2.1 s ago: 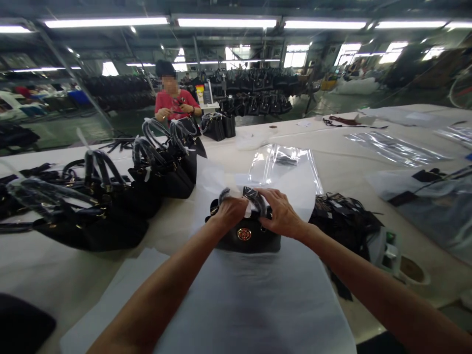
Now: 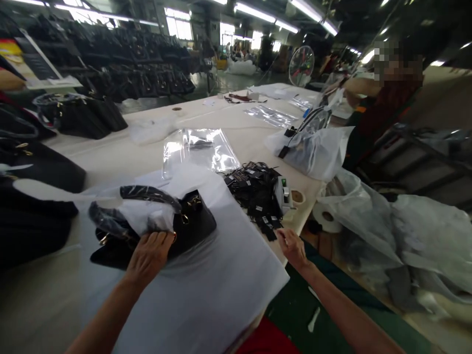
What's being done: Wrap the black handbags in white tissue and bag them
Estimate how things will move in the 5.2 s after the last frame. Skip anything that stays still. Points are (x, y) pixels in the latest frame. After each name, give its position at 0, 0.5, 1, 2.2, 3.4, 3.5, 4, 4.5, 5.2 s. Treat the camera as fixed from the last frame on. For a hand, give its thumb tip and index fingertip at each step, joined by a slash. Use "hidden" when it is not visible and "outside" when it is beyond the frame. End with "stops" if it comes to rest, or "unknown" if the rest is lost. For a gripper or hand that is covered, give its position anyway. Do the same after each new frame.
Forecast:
black handbag with gold emblem: (153, 231) (161, 227) (165, 224) (170, 227) (169, 227) (169, 227) (167, 231) (163, 224) (151, 223)
white tissue sheet: (184, 270) (184, 270) (184, 270) (184, 270) (186, 291) (188, 288) (180, 290) (174, 256) (163, 241)
left hand: (174, 237)/(176, 236) (178, 238)/(177, 234) (180, 235)/(176, 234) (175, 237)/(179, 232) (173, 237)/(178, 232) (173, 237)/(178, 232) (168, 246)/(168, 228) (173, 252)/(169, 240) (144, 245)/(152, 228)
right hand: (279, 237)/(273, 235) (309, 218)/(307, 210) (305, 198)/(304, 195) (213, 346)/(208, 325) (210, 331)/(217, 333) (213, 330)/(218, 334) (200, 296)/(201, 299) (174, 237)/(180, 235) (154, 213)/(159, 213)

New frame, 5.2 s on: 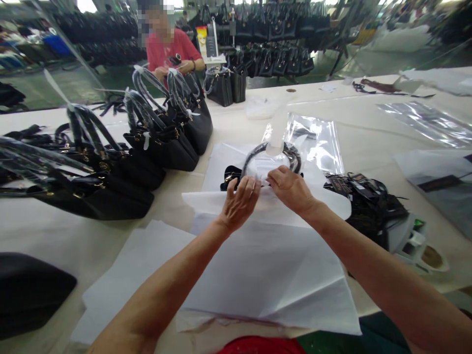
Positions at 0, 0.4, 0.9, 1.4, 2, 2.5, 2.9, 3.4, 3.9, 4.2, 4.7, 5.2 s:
white tissue sheet: (265, 204) (263, 206) (261, 205) (260, 202) (256, 199) (256, 199) (256, 197) (251, 194) (252, 197) (252, 197) (258, 198) (256, 196)
left hand: (252, 198)/(260, 189) (260, 209)/(268, 196) (260, 189)/(267, 180) (261, 178)/(258, 180) (264, 180)/(267, 181) (252, 198)/(252, 200) (252, 212)/(259, 201) (251, 215)/(267, 204) (251, 215)/(268, 204) (251, 214)/(267, 204) (252, 216)/(264, 203) (253, 216)/(259, 204)
right hand: (268, 178)/(268, 180) (273, 172)/(270, 172) (276, 189)/(271, 189) (272, 193)/(268, 194) (269, 204)/(257, 199) (270, 206)/(258, 198) (275, 219)/(262, 207) unknown

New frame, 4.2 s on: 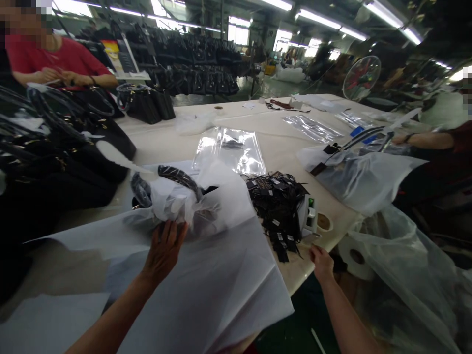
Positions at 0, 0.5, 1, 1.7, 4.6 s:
black handbag with gold emblem: (177, 209) (186, 209) (185, 207) (185, 209) (190, 276)
white tissue sheet: (173, 221) (183, 220) (180, 218) (181, 220) (195, 279)
left hand: (176, 240)/(189, 224) (178, 242)/(188, 224) (179, 241)/(184, 226) (177, 235)/(184, 219) (258, 293)/(251, 262)
right hand: (314, 245)/(314, 249) (208, 255)/(212, 255) (182, 221)/(190, 232) (186, 226)/(189, 233) (298, 192)/(292, 188)

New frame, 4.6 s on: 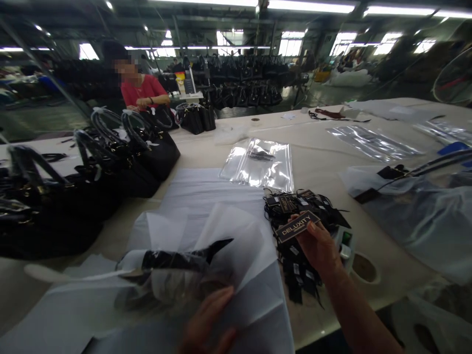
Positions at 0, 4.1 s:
black handbag with gold emblem: (177, 280) (160, 281)
white tissue sheet: (181, 285) (106, 314)
dark brand hang tag: (296, 227) outside
left hand: (237, 325)/(238, 288) outside

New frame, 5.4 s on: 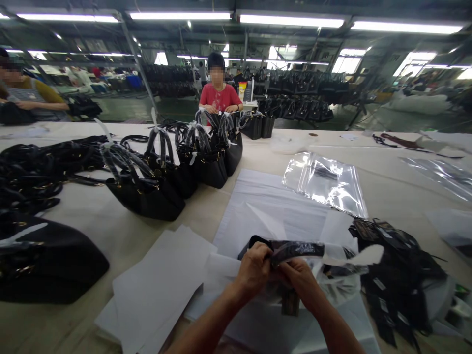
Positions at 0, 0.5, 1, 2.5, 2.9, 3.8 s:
dark brand hang tag: (290, 301) (289, 296) (278, 281) (275, 302) (278, 296) (279, 285)
left hand: (266, 261)/(275, 258) (269, 255)/(265, 258) (262, 278)/(266, 283) (262, 337)/(259, 321) (271, 347)/(264, 329) (276, 338)/(283, 310)
right hand: (274, 260)/(285, 275) (277, 261)/(275, 268) (277, 272)/(274, 275) (273, 314)/(267, 302) (275, 306)/(273, 295) (277, 294)/(269, 303)

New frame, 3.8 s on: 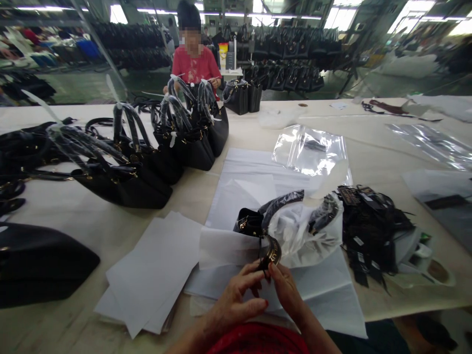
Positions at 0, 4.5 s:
right hand: (268, 265)/(261, 273) (327, 277)/(320, 275)

